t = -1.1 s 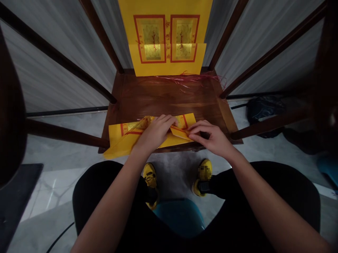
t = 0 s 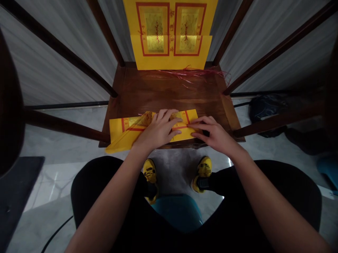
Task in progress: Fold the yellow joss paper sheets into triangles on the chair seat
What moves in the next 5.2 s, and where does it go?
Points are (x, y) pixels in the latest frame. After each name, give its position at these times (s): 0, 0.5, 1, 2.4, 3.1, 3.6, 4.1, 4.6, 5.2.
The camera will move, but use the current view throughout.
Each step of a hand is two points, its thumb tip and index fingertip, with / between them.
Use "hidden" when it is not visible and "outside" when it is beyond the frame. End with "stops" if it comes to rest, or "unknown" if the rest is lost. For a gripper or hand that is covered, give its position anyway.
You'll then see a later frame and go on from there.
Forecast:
left hand: (180, 132)/(182, 122) (179, 132)/(185, 123) (180, 136)/(186, 122) (177, 126)/(184, 117) (178, 129)/(187, 121) (135, 127)/(139, 129) (179, 121)/(187, 123) (170, 117)/(174, 113) (176, 121)/(188, 121)
right hand: (192, 135)/(184, 130) (192, 134)/(184, 128) (194, 133)/(188, 122) (183, 146)/(192, 127) (192, 130)/(195, 135) (160, 146)/(152, 130) (158, 150)/(152, 141) (181, 126)/(173, 123) (193, 133)/(186, 132)

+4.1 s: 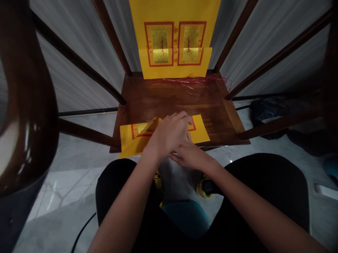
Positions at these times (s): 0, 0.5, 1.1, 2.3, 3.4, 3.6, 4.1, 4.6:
left hand: (187, 126)/(194, 128) (177, 122)/(180, 119) (183, 126)/(194, 126) (186, 136)/(189, 129) (197, 141)/(198, 125) (201, 144)/(206, 132) (189, 136)/(194, 123) (192, 142)/(198, 131)
right hand: (167, 154)/(160, 146) (189, 131)/(181, 128) (200, 137)/(194, 136) (198, 137)/(198, 135) (204, 137)/(200, 128) (204, 138)/(200, 128) (203, 138)/(201, 128) (203, 137)/(202, 132)

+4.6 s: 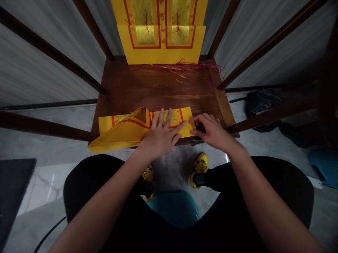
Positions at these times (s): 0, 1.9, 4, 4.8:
left hand: (179, 136)/(186, 124) (170, 116)/(179, 111) unknown
right hand: (192, 130)/(191, 125) (156, 151)/(154, 143) (154, 130)/(149, 104) (187, 130)/(180, 127)

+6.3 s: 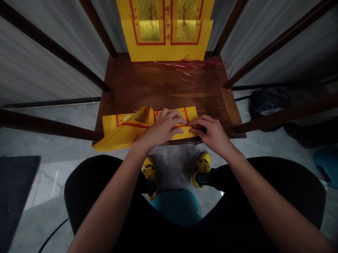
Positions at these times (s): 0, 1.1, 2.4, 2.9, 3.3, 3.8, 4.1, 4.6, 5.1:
left hand: (183, 130)/(188, 125) (181, 133)/(188, 126) (186, 129)/(185, 112) (185, 125)/(178, 107) (188, 127)/(188, 111) (173, 123)/(182, 106) (176, 123)/(178, 107) (185, 125)/(189, 113) (184, 126)/(193, 110)
right hand: (191, 129)/(188, 128) (193, 132)/(191, 128) (195, 132)/(195, 129) (197, 133)/(199, 132) (200, 133)/(200, 132) (198, 133)/(198, 131) (192, 134)/(181, 118) (192, 150)/(189, 134) (192, 127)/(192, 126)

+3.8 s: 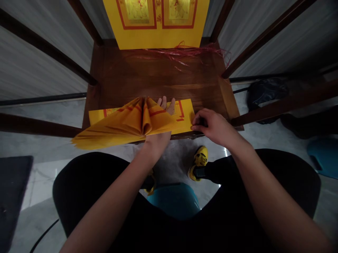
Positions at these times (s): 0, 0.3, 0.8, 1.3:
left hand: (167, 117)/(176, 98) (170, 117)/(172, 100) (179, 119)/(184, 106) (178, 120)/(188, 103)
right hand: (193, 127)/(193, 124) (187, 129)/(175, 112) (187, 145)/(184, 128) (187, 121)/(188, 120)

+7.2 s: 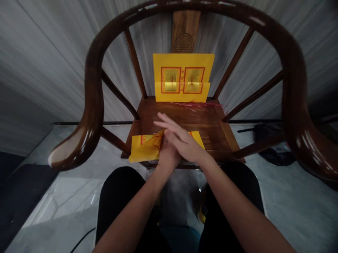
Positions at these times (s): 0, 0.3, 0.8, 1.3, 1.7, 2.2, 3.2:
folded yellow joss paper bundle: (161, 146) (165, 145) (174, 142) (178, 136) stops
left hand: (177, 141)/(180, 130) (151, 143)/(154, 134) (158, 138)/(159, 136) (155, 138)/(158, 135) (186, 136)/(192, 132) (175, 130)/(179, 125) (182, 138)/(184, 135)
right hand: (163, 137)/(152, 127) (182, 147)/(181, 133) (181, 148)/(181, 136) (177, 148)/(175, 132) (178, 150)/(172, 135) (187, 138)/(181, 136) (208, 143)/(197, 135)

